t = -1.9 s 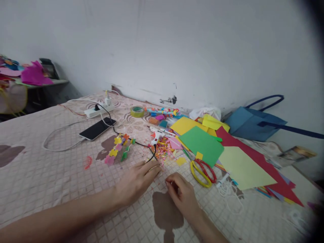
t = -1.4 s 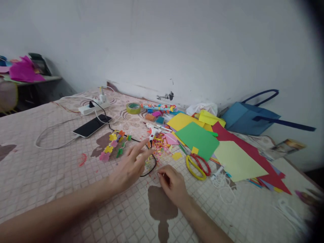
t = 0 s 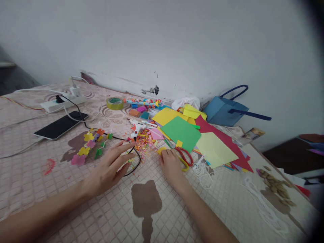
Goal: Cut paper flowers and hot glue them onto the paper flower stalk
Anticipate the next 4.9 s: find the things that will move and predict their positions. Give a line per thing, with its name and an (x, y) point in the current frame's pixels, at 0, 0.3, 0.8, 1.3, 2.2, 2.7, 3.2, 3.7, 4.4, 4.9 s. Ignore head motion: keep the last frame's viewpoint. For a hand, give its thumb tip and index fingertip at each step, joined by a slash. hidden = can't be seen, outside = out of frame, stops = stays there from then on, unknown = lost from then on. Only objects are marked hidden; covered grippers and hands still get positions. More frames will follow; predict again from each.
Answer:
small yellow paper piece: (161, 151) (164, 148) (141, 169) (146, 167) stops
small yellow paper square: (179, 144) (179, 144) (179, 144) (179, 144) (181, 139) (146, 173) (143, 169) (142, 171) stops
left hand: (126, 163)/(137, 157) (129, 169)/(137, 162) (136, 176)/(140, 173) (136, 177)/(135, 178) (139, 163)/(128, 169) (139, 176)/(149, 175) (142, 171)/(141, 170) (143, 173)/(140, 165) (143, 174)/(138, 181) (145, 179)/(140, 184)
right hand: (162, 158)/(160, 159) (168, 151)/(167, 152) (148, 176)/(142, 172) (152, 166)/(151, 160) (182, 138)/(185, 139) (149, 164)/(151, 165) (145, 169)/(147, 170) (145, 170)/(146, 175) (148, 167)/(146, 176) (145, 170)/(147, 178)

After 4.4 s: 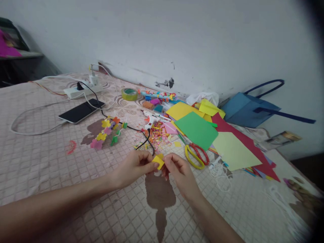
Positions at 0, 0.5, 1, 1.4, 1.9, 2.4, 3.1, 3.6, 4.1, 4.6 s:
red and yellow handled scissors: (194, 153) (194, 153) (194, 153) (194, 153) (194, 153) (194, 153) (196, 152) (205, 146) (174, 172) (166, 176)
small yellow paper piece: (161, 156) (161, 156) (161, 156) (161, 156) (160, 157) (176, 145) stops
small yellow paper square: (158, 162) (157, 164) (162, 161) (156, 168) (152, 145) (149, 139) (158, 131) (160, 144) (149, 128) (146, 125)
left hand: (160, 165)/(154, 172) (162, 170)/(156, 175) (157, 161)/(163, 158) (158, 162)/(156, 167) (153, 147)/(148, 150) (150, 139)/(146, 141) (159, 132)/(153, 133) (161, 141)/(158, 144) (147, 130)/(147, 130) (145, 127)/(146, 127)
right hand: (165, 158)/(162, 168) (161, 162)/(163, 170) (164, 159)/(166, 167) (159, 166)/(160, 170) (162, 158)/(162, 154) (179, 141)/(179, 140) (193, 151)/(200, 154) (191, 144)/(185, 145) (179, 160)/(158, 179) (175, 163)/(156, 189)

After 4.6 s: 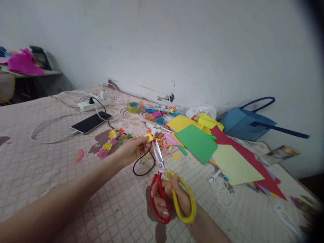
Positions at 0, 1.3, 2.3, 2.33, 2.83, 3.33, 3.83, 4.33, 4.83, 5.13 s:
red and yellow handled scissors: (166, 182) (168, 182) (174, 176) (175, 176) (198, 158) (200, 160) stops
white hot glue gun: (153, 130) (153, 130) (153, 130) (153, 130) (153, 130) (150, 127) (148, 115) (140, 115) stops
small yellow paper square: (149, 137) (153, 144) (154, 148) (154, 148) (147, 140) (141, 157) (138, 154) (138, 153) (140, 154) (158, 162)
left hand: (148, 139)/(149, 139) (157, 149)/(153, 148) (158, 153)/(153, 151) (157, 153)/(153, 151) (150, 144)/(146, 143) (145, 160)/(140, 159) (141, 158)/(138, 157) (141, 156)/(138, 156) (144, 157)/(140, 156) (160, 165)/(158, 156)
right hand: (175, 173)/(157, 198) (174, 173)/(160, 192) unknown

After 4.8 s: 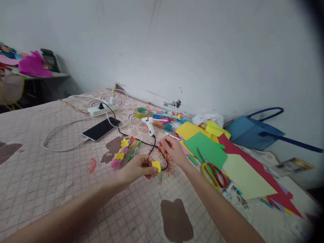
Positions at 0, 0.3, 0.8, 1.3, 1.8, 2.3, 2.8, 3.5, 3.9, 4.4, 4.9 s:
small yellow paper square: (156, 166) (174, 175) (183, 181) (186, 180) (187, 174) (188, 182) (188, 180) stops
left hand: (161, 170)/(155, 169) (178, 179)/(173, 169) (191, 183)/(182, 181) (189, 181)/(182, 177) (182, 174)/(182, 174) (184, 180)/(187, 181) (187, 183)/(186, 184) (189, 181)/(183, 174) (189, 182)/(184, 182) (189, 181)/(183, 184) (186, 182)/(184, 179)
right hand: (162, 140)/(159, 145) (177, 173)/(179, 177) (185, 178)/(186, 185) (187, 176)/(188, 183) (194, 174)/(190, 182) (192, 179)/(192, 184) (189, 179)/(191, 185) (188, 181)/(188, 186) (189, 179)/(188, 186) stops

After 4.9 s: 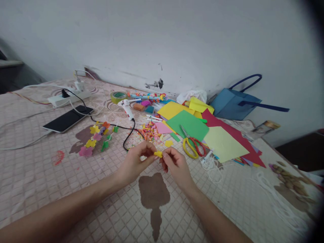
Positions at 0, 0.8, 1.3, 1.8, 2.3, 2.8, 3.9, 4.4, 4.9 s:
small yellow paper square: (158, 154) (157, 155) (158, 153) (155, 156) stops
left hand: (158, 157)/(157, 155) (160, 156)/(154, 155) (160, 154)/(154, 149) (157, 158)/(153, 152) (158, 160)/(154, 159) (156, 157)/(153, 162) stops
right hand: (163, 153)/(163, 160) (165, 151)/(161, 162) (165, 149)/(163, 159) (163, 153)/(161, 162) (159, 158)/(160, 162) (161, 155)/(159, 162) (158, 159)/(159, 164) (158, 158)/(159, 164) (160, 155)/(157, 164)

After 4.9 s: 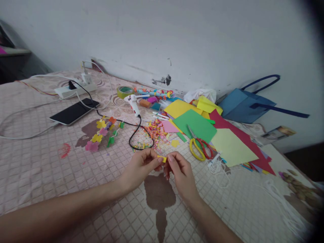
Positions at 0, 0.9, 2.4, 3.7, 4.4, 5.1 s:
small yellow paper square: (162, 159) (164, 158) (172, 159) (163, 161) (163, 161) (161, 158)
left hand: (165, 159)/(159, 164) (164, 160)/(160, 166) (157, 174)/(153, 179) (158, 162)/(163, 164) (164, 162)/(162, 163) (165, 163)/(162, 158)
right hand: (169, 156)/(165, 165) (169, 156)/(167, 166) (175, 159)/(175, 156) (169, 156)/(167, 157) (166, 160)/(167, 162) (164, 160)/(165, 165)

